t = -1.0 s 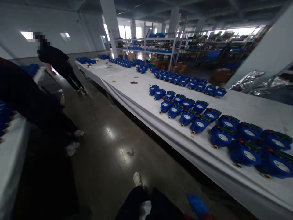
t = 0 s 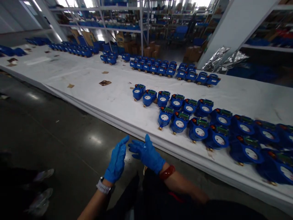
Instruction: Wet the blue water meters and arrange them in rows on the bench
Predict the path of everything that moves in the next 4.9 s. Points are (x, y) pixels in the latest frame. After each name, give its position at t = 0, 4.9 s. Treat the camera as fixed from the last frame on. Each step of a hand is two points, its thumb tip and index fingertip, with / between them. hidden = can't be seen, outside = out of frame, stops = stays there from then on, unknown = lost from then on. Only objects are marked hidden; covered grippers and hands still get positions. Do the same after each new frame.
left hand: (123, 147)/(126, 138) (135, 90)/(136, 92)
right hand: (147, 134)/(131, 142) (144, 93)/(148, 97)

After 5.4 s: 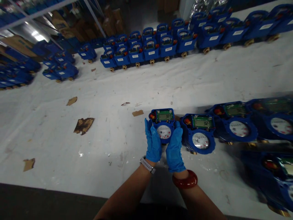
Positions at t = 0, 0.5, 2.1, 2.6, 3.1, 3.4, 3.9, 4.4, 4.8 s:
right hand: (176, 129)/(177, 122) (167, 133)/(170, 124) (171, 133)/(168, 125) (171, 140)/(172, 131) unknown

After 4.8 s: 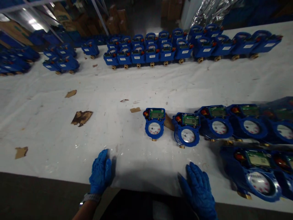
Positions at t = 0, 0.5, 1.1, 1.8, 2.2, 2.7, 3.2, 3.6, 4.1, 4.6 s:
left hand: (108, 161)/(106, 151) (133, 168)/(133, 155) (143, 171)/(142, 159) (143, 170)/(138, 159) (143, 171)/(139, 159) (144, 173)/(142, 161) (146, 172)/(144, 161) (147, 173)/(145, 162) (147, 170)/(145, 157) (148, 167)/(143, 155)

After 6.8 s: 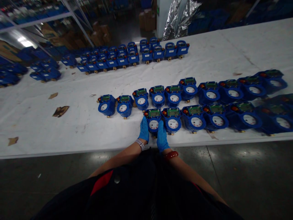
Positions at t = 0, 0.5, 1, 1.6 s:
right hand: (161, 121)/(160, 118) (162, 121)/(159, 118) (162, 121)/(158, 118) (156, 124)/(156, 122)

